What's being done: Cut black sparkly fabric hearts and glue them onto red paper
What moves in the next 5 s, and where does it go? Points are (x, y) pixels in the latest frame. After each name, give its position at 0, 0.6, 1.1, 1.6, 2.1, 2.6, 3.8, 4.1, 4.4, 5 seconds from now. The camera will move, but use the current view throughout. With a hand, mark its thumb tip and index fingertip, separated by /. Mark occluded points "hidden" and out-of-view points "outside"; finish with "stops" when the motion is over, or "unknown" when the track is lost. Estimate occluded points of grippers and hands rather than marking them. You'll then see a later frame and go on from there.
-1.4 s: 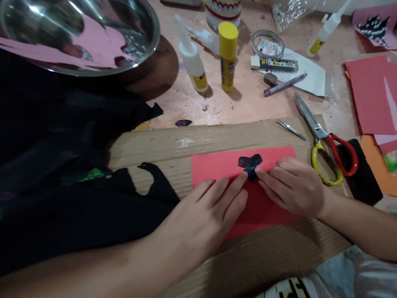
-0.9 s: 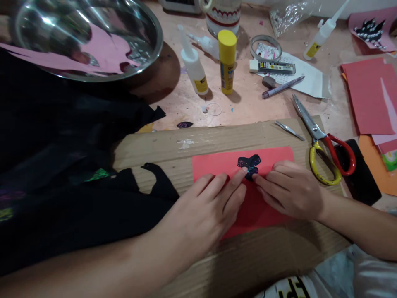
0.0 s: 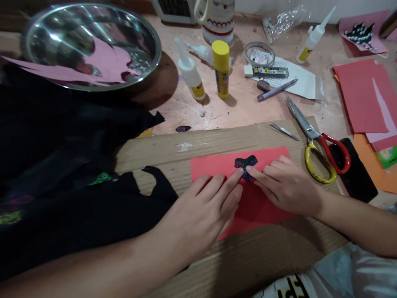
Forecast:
left hand: (234, 202)/(240, 186) (233, 200)/(240, 189) (235, 198)/(240, 189) (235, 198)/(241, 187) (236, 197)/(242, 186) (236, 200)/(239, 186) (243, 196)/(247, 167) (245, 194)/(247, 164) (246, 193)/(249, 166) (244, 192)/(254, 167)
right hand: (257, 183)/(247, 171) (259, 183)/(248, 170) (259, 181)/(248, 169) (260, 183)/(248, 169) (262, 186)/(249, 170) (264, 185)/(253, 170) (258, 172)/(249, 155) (268, 174)/(252, 160) (266, 187)/(249, 175) (273, 178)/(256, 169)

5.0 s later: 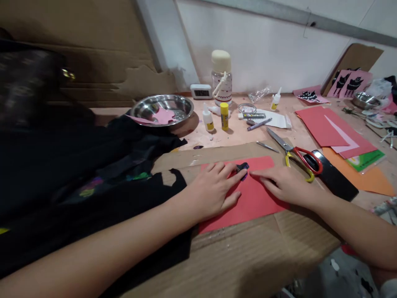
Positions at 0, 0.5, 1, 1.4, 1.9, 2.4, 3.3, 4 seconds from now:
black smartphone: (331, 175) (331, 175) (331, 175) (331, 175) (331, 175) (331, 175) (325, 166) hidden
left hand: (239, 190)/(246, 171) (238, 193)/(240, 173) (237, 196)/(236, 182) (239, 199)/(243, 179) (242, 198)/(243, 173) (238, 193)/(242, 175) (240, 198)/(230, 199) (240, 198)/(231, 198)
right hand: (262, 178)/(249, 174) (263, 180)/(250, 177) (263, 182)/(250, 179) (262, 184)/(250, 182) (260, 186)/(249, 183) (258, 182)/(249, 179) (321, 180)/(331, 172) unknown

